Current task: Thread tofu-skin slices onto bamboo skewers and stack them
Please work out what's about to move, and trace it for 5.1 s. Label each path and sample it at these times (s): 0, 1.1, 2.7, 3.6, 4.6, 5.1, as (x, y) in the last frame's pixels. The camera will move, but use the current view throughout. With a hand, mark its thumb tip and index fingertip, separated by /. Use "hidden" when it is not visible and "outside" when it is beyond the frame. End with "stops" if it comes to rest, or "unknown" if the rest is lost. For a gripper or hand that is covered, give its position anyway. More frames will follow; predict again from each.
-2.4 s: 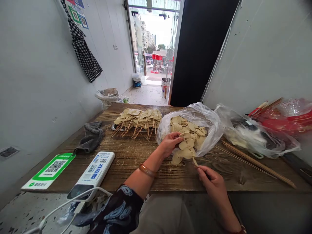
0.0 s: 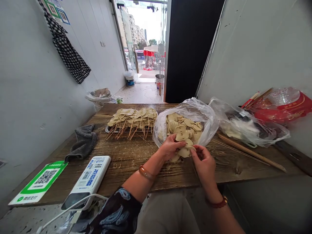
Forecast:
bamboo skewer loaded with tofu-skin slices: (185, 151) (181, 142) (129, 120) hidden hidden hidden
oval tofu-skin slice: (181, 141) (174, 134) hidden hidden hidden hidden
left hand: (188, 144)/(186, 138) (172, 130)/(173, 130) (171, 132)/(174, 134) (175, 129)/(177, 130) stops
right hand: (192, 150)/(192, 147) (189, 155)/(185, 151) (138, 121)/(140, 127) (228, 147)/(224, 144) unknown

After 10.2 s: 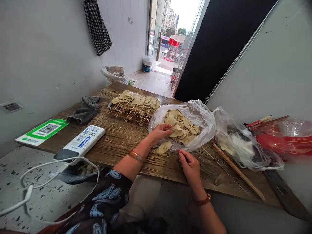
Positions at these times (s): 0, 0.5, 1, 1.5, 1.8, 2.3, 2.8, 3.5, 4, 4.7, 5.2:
oval tofu-skin slice: (175, 132) (177, 135) (178, 134) (179, 135) (179, 135) (178, 136) (179, 138) stops
left hand: (175, 131)/(173, 130) (177, 134)/(176, 132) (177, 134)/(176, 132) (178, 137)/(178, 136) (180, 137)/(179, 135) (179, 136)/(177, 134) (180, 138)/(178, 136) (180, 139)/(178, 137) (180, 139)/(178, 138) stops

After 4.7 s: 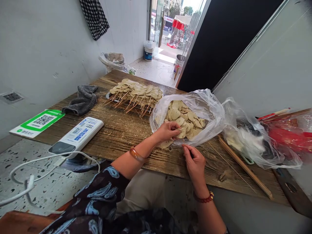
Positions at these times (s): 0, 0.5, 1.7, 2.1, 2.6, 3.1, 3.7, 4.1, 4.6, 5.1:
oval tofu-skin slice: (182, 133) (183, 133) (187, 137) (189, 140) (188, 140) (181, 143) stops
left hand: (183, 132)/(181, 132) (183, 134)/(181, 133) (189, 139)/(181, 142) (177, 124)/(177, 125) (176, 126)/(176, 125) (174, 122)/(174, 120) (178, 122)/(175, 120) (178, 122)/(176, 121) (179, 126)/(178, 125) (179, 125)/(176, 121)
right hand: (186, 148)/(182, 146) (186, 148)/(183, 147) (187, 149)/(184, 146) (191, 149)/(189, 146) (191, 149)/(187, 147) (185, 150)/(181, 149) stops

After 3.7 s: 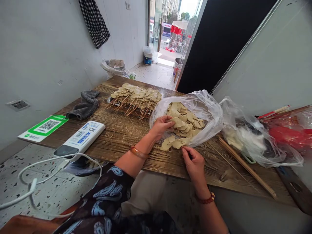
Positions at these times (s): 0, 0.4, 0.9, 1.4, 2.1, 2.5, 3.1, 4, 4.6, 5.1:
thin bamboo skewer: (181, 143) (181, 143) (181, 143) (181, 142) (182, 142) (182, 142) (183, 143) (183, 144) (185, 145) (188, 143)
oval tofu-skin slice: (177, 122) (177, 121) (178, 123) (179, 125) (179, 127) (180, 127) (181, 130) (180, 128) (184, 131) (186, 132)
left hand: (177, 123)/(174, 121) (177, 123)/(174, 122) (178, 127)/(177, 126) (177, 125)/(175, 122) (179, 128)/(177, 125) (179, 127)/(177, 125) (183, 133)/(179, 131) (180, 128)/(181, 127) (184, 133)/(185, 133) (172, 120)/(173, 119)

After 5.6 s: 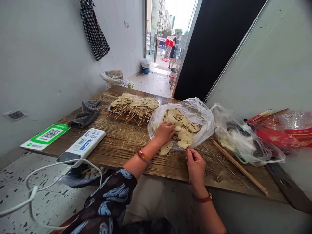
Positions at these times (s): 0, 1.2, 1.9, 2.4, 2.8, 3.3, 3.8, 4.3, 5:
thin bamboo skewer: (186, 146) (180, 144) (176, 150) stops
oval tofu-skin slice: (184, 144) (178, 146) (175, 152) stops
oval tofu-skin slice: (185, 136) (178, 138) (174, 143) stops
oval tofu-skin slice: hidden (169, 125) (169, 123) (168, 124) (168, 124) (170, 123) (170, 123) (170, 126) (174, 128)
left hand: (174, 131)/(175, 128) (170, 127)/(170, 126) stops
right hand: (189, 150)/(185, 150) (183, 152)/(180, 152) (180, 158)/(177, 158) stops

